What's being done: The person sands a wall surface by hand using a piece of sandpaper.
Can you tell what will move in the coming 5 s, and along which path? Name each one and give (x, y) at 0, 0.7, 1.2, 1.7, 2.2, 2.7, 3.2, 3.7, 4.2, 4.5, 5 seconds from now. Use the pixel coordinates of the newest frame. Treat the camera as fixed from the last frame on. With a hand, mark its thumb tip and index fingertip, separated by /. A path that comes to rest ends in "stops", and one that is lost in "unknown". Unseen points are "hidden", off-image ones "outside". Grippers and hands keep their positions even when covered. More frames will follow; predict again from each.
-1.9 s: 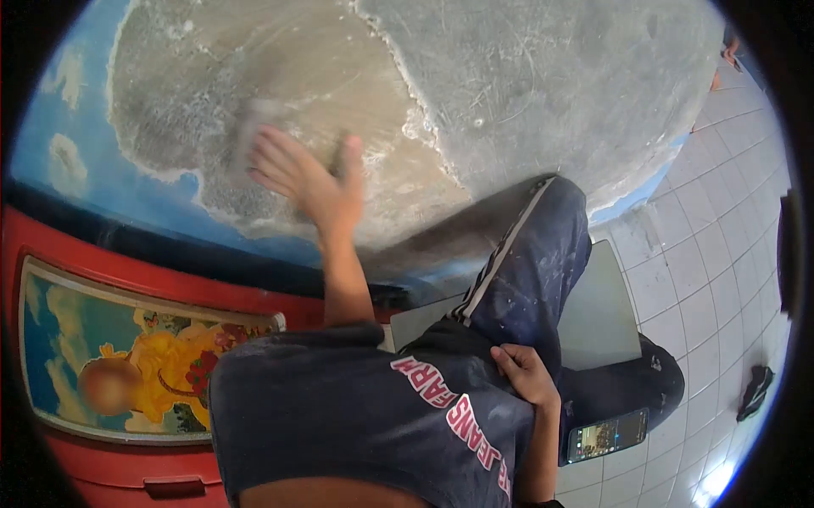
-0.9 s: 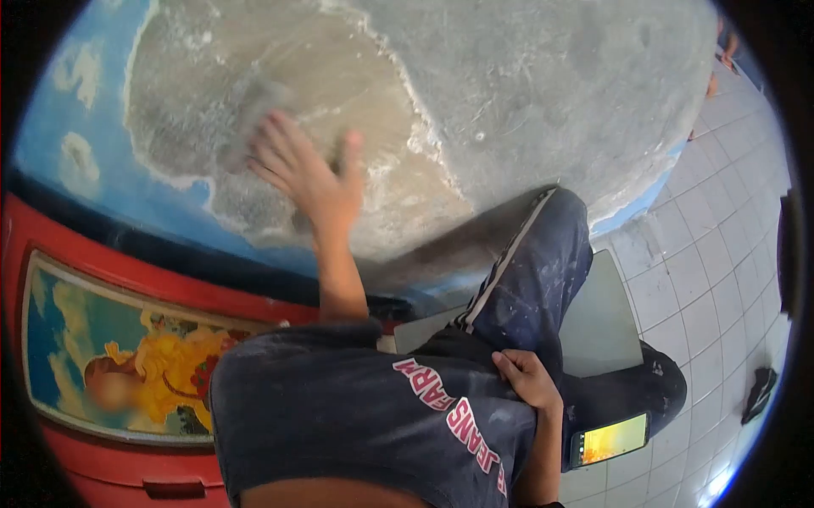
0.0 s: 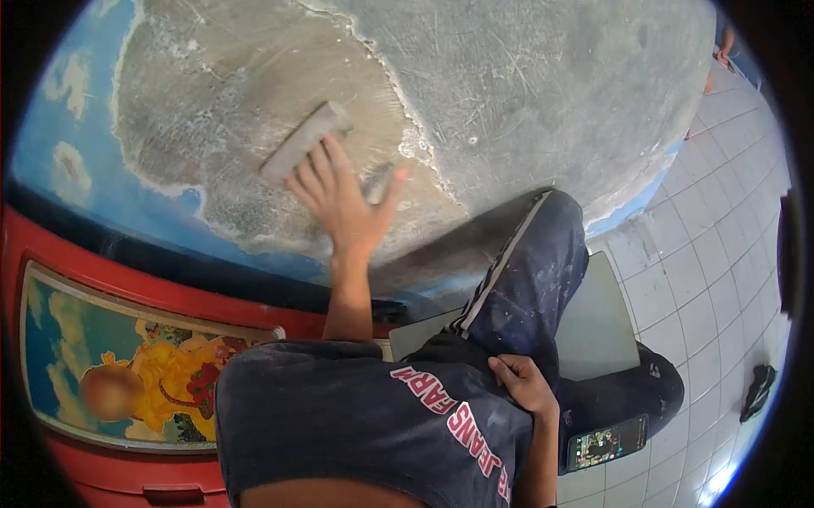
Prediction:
folded gray sandpaper: (307, 145) (297, 144) (269, 143) (241, 145) (318, 145) (301, 143) (250, 137) (283, 141) (298, 142) (326, 143) (361, 129)
left hand: (392, 166)/(305, 131) (380, 157)/(291, 135) (379, 160)/(297, 128) (341, 138)/(243, 135) (415, 175)/(333, 134) (392, 167)/(310, 135) (361, 137)/(267, 119) (383, 157)/(294, 133) (390, 158)/(302, 130) (404, 171)/(323, 134) (431, 179)/(380, 123)

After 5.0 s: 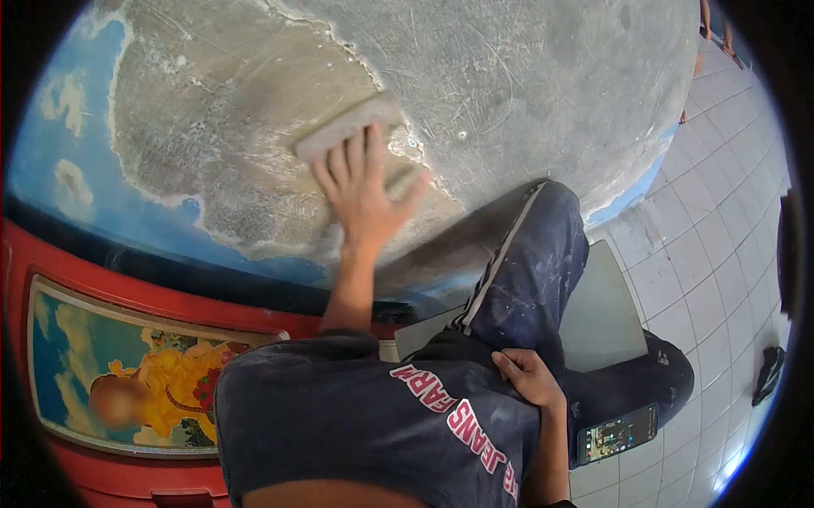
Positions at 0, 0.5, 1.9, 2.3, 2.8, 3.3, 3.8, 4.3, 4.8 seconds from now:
folded gray sandpaper: (350, 131) (418, 81) (333, 112) (331, 115) (326, 118) (317, 112) (336, 118) (302, 108) (304, 106)
left hand: (422, 176)/(367, 124) (455, 144)/(446, 81) (374, 132)/(357, 92) (379, 128)/(361, 85) (401, 127)/(347, 85) (414, 128)/(340, 83) (416, 140)/(348, 99) (395, 114)/(309, 81) (402, 109)/(307, 74)
right hand: (495, 356)/(501, 376) (498, 359)/(505, 377) (501, 359)/(507, 378) (616, 433)/(606, 433) (641, 443)/(671, 439) (641, 441)/(671, 436) (659, 444)/(679, 441) (670, 454)/(682, 452) (502, 364)/(508, 370)

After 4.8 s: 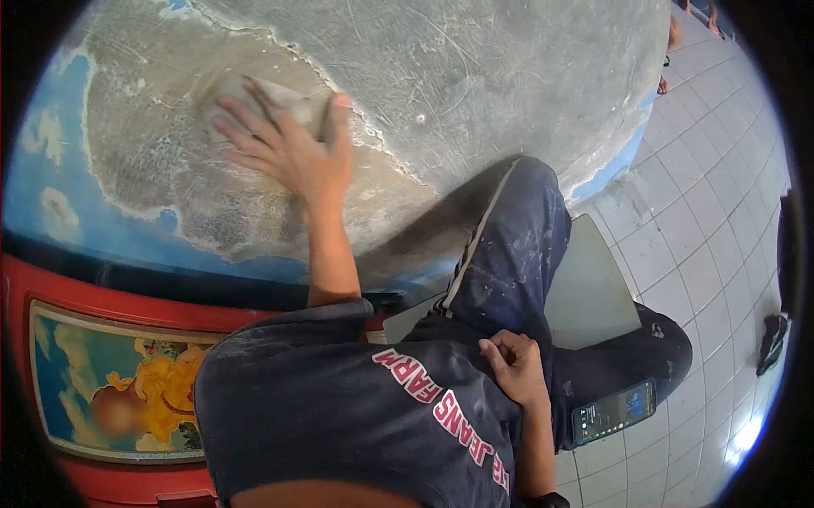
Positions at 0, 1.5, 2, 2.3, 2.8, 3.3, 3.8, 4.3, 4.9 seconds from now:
folded gray sandpaper: (254, 109) (301, 130) (317, 128) (244, 124) (258, 130) (298, 125) (304, 129) (302, 138) (315, 137)
left hand: (350, 100)/(255, 79) (392, 138)/(301, 108) (403, 141)/(320, 108) (334, 108)/(240, 97) (346, 123)/(254, 108) (389, 129)/(298, 101) (391, 141)/(296, 113) (384, 141)/(294, 115) (394, 152)/(309, 117)

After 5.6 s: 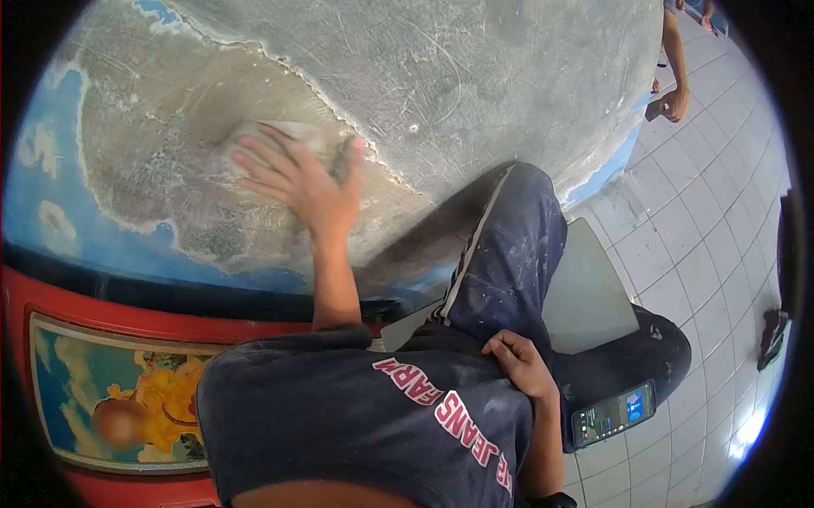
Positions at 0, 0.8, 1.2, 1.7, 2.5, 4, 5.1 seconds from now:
folded gray sandpaper: (273, 146) (274, 141) (273, 137) (278, 144) hidden hidden (238, 156)
left hand: (359, 139)/(257, 131) (366, 138)/(266, 119) stops

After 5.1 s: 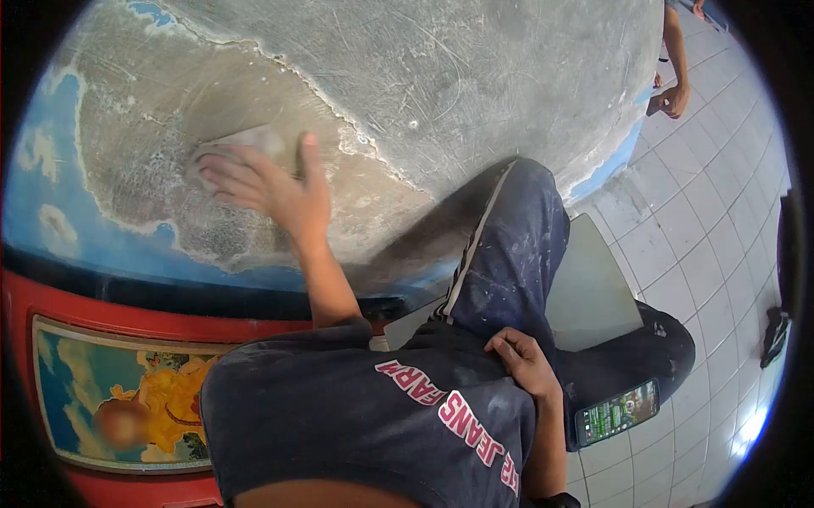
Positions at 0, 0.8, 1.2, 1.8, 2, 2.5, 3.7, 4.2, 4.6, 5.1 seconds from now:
folded gray sandpaper: (237, 155) (307, 148) (330, 146) (248, 150) (308, 150) (305, 146) (266, 136) (254, 124) (273, 123) (265, 133)
left hand: (321, 138)/(222, 142) (390, 154)/(295, 125) (418, 169)/(326, 130) (353, 143)/(240, 142) (400, 159)/(302, 131) (400, 147)/(296, 123) (370, 130)/(260, 120) (353, 114)/(246, 110) (370, 125)/(277, 106) (361, 125)/(267, 112)
right hand: (495, 343)/(491, 351) (496, 344)/(491, 353) (496, 344)/(491, 353) (495, 346)/(490, 354) (494, 344)/(490, 351) (496, 343)/(492, 352) (678, 415)/(698, 406) (489, 353)/(492, 355) (495, 346)/(491, 350) (494, 344)/(489, 347)

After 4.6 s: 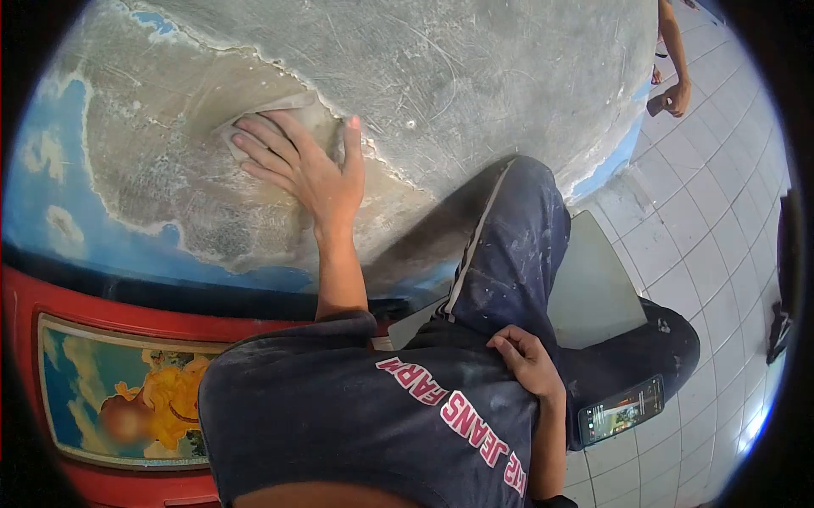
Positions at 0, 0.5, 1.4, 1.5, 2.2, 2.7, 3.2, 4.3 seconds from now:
folded gray sandpaper: (273, 126) (266, 135) (316, 137) (335, 140) (257, 134) (445, 200) (407, 197) (282, 78)
left hand: (368, 126)/(277, 109) (359, 126)/(268, 115) (398, 146)/(317, 123) (409, 157)/(340, 129) (331, 122)/(256, 117) (421, 217)/(413, 190) (479, 243)/(464, 207) (517, 242)/(492, 192)
right hand: (496, 343)/(493, 348) (495, 341)/(491, 344) (495, 342)/(490, 346) (495, 342)/(491, 347) (495, 342)/(491, 345) (489, 282)/(478, 237) (407, 208)/(420, 182) (272, 182)/(272, 123)

